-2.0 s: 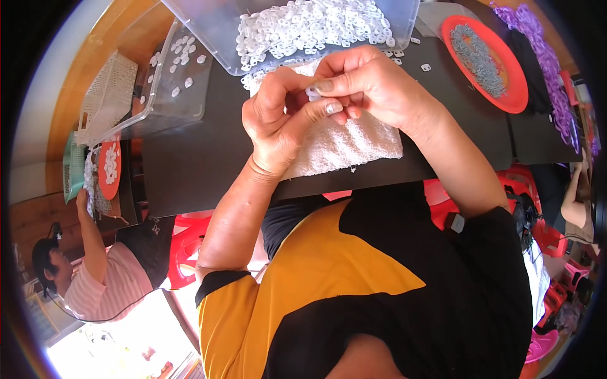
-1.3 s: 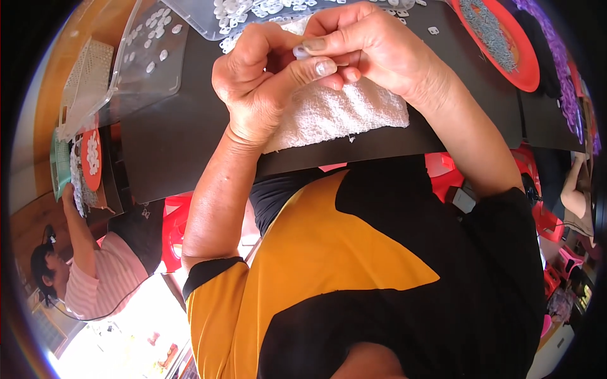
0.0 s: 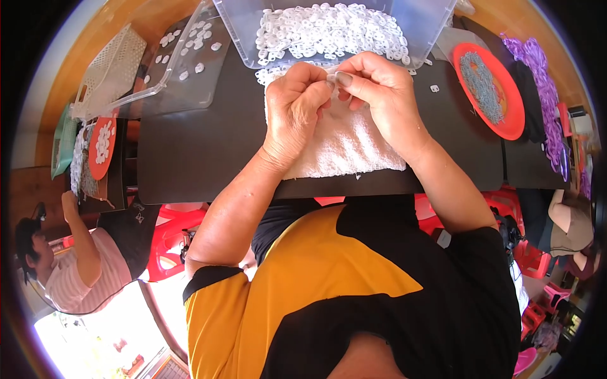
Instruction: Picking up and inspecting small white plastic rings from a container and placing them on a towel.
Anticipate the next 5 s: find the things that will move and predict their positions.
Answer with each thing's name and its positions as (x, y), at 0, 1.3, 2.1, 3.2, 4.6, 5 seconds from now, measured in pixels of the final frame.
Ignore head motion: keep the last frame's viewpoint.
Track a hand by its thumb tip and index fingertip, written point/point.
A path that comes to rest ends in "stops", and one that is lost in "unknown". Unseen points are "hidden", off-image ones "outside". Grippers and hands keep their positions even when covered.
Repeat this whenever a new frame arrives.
small white plastic clip: (332, 78) (331, 76) (326, 74) (342, 65) (339, 74) (340, 86)
left hand: (326, 83)/(329, 87) (333, 77)/(331, 83) (326, 75)/(326, 82) (324, 70)/(325, 76) (337, 84)/(331, 73) (353, 103)/(345, 72)
right hand: (342, 76)/(337, 76) (352, 82)/(346, 75) (349, 82)/(341, 73) (346, 72)/(336, 59) (350, 68)/(344, 76) (350, 76)/(347, 89)

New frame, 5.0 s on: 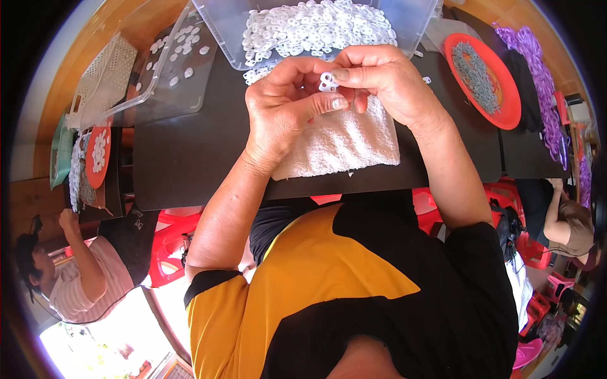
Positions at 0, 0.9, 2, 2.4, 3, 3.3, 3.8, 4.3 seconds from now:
small white plastic clip: (328, 82) (326, 95) (330, 110) (324, 98) (313, 87) (315, 84) (322, 89) (320, 91)
left hand: (341, 99)/(332, 69) (341, 106)/(329, 92) (319, 78)/(312, 69) (330, 107)/(325, 96) (298, 83)/(300, 73) (302, 87)/(304, 75) (303, 89)/(303, 77) (303, 91)/(296, 75)
right hand: (337, 72)/(335, 85) (333, 83)/(329, 99) (329, 58)/(327, 61) (345, 44)/(346, 51) (324, 90)/(318, 79) (325, 89)/(324, 81) (331, 88)/(325, 80) (335, 85)/(329, 81)

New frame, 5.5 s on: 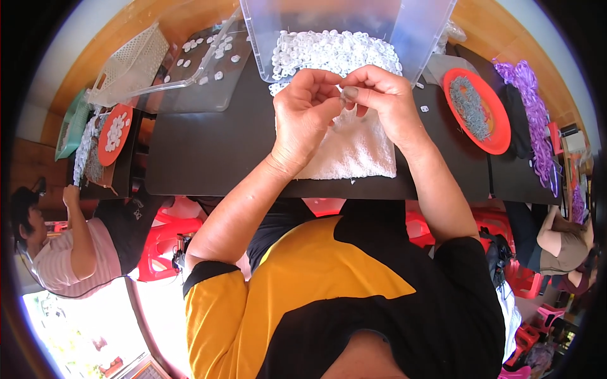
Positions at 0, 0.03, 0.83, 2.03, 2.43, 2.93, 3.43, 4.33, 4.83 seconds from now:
small white plastic clip: (342, 94) (344, 93) (356, 77) (359, 96) (360, 94) (358, 99) (357, 97) (360, 96) (364, 98)
left hand: (346, 101)/(339, 84) (349, 101)/(342, 83) (358, 90)/(353, 72) (356, 102)/(356, 90) (359, 106)/(357, 91) (356, 109)/(352, 95) (359, 108)/(352, 94) (360, 106)/(353, 92) (361, 109)/(359, 93)
right hand: (347, 91)/(344, 89) (349, 89)/(346, 88) (363, 70)/(360, 84) (364, 86)/(362, 101) (366, 85)/(363, 98) (364, 91)/(362, 103) (363, 91)/(360, 100) (367, 88)/(365, 99) (371, 91)/(371, 101)

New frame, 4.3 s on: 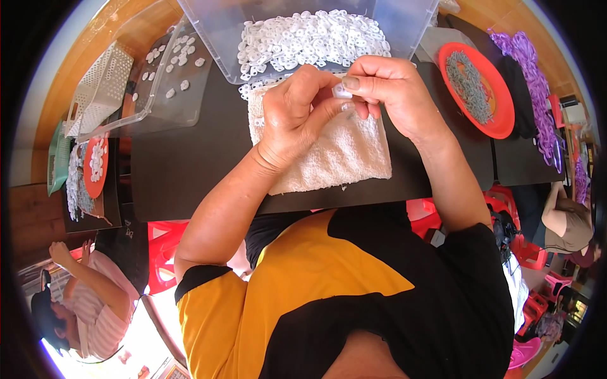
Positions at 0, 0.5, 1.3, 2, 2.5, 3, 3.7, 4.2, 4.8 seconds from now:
small white plastic clip: (342, 91) (347, 92) (342, 85) (131, 73) hidden hidden hidden hidden hidden
left hand: (343, 102)/(334, 87) (346, 104)/(341, 86) (338, 96)/(332, 92) (101, 75)/(94, 72) (309, 125)/(316, 119) (312, 100)/(313, 97) (286, 90)/(283, 84) (306, 90)/(308, 89) (340, 92)/(331, 78)
right hand: (349, 82)/(348, 93) (354, 83)/(356, 95) (351, 73)/(352, 95) (336, 76)/(340, 76) (343, 74)/(344, 75) (330, 103)/(319, 92) (327, 98)/(326, 94) (339, 81)/(335, 75) (351, 71)/(348, 68)

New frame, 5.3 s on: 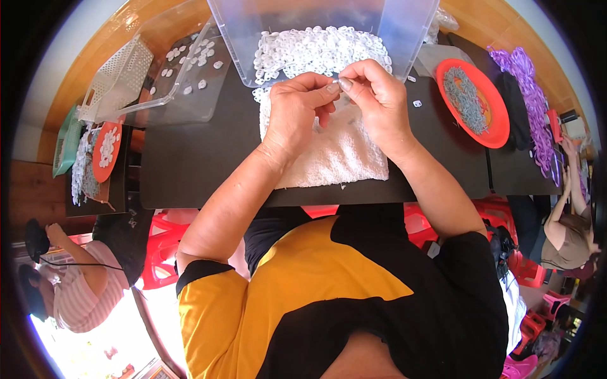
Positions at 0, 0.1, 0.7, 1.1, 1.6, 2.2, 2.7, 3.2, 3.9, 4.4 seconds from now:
small white plastic clip: (337, 84) (336, 85) (331, 86) (330, 86) (325, 87) (330, 94) (325, 90) (319, 85) (315, 79) (317, 80)
left hand: (336, 84)/(338, 88) (337, 85)/(338, 88) (327, 90)/(327, 88) (326, 91)/(325, 87) (324, 91)/(324, 91) (328, 97)/(325, 97) (330, 101)/(329, 99) (317, 85)/(317, 86) (313, 81)/(313, 81) (315, 81)/(314, 81)
right hand: (346, 82)/(347, 79) (346, 83)/(346, 80) (341, 85)/(339, 86) (340, 91)/(341, 86) (333, 94)/(329, 94) (339, 65)/(335, 65) (303, 61)/(296, 58) (348, 93)/(344, 90) (341, 102)/(338, 97) (347, 106)/(348, 104)

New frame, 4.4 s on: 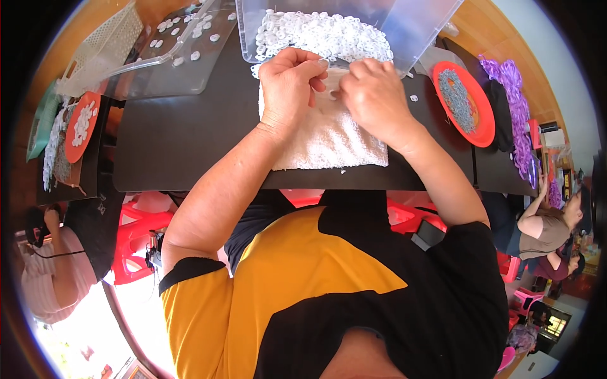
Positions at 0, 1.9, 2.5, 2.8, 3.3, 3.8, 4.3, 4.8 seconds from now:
small white plastic clip: (324, 62) (340, 68) (346, 81) (345, 85) (346, 90) (345, 94) hidden hidden
left hand: (323, 63)/(320, 63) (333, 73)/(330, 68) (353, 94)/(350, 71) (354, 101)/(347, 77) (357, 106)/(346, 84) (356, 106)/(345, 91) outside (291, 90)/(293, 85)
right hand: (348, 93)/(349, 90) (347, 73)/(343, 76) (353, 76)/(350, 86) (354, 76)/(349, 90) (354, 86)/(348, 98) (353, 88)/(349, 103) (349, 78)/(349, 80) (348, 76)/(348, 75)

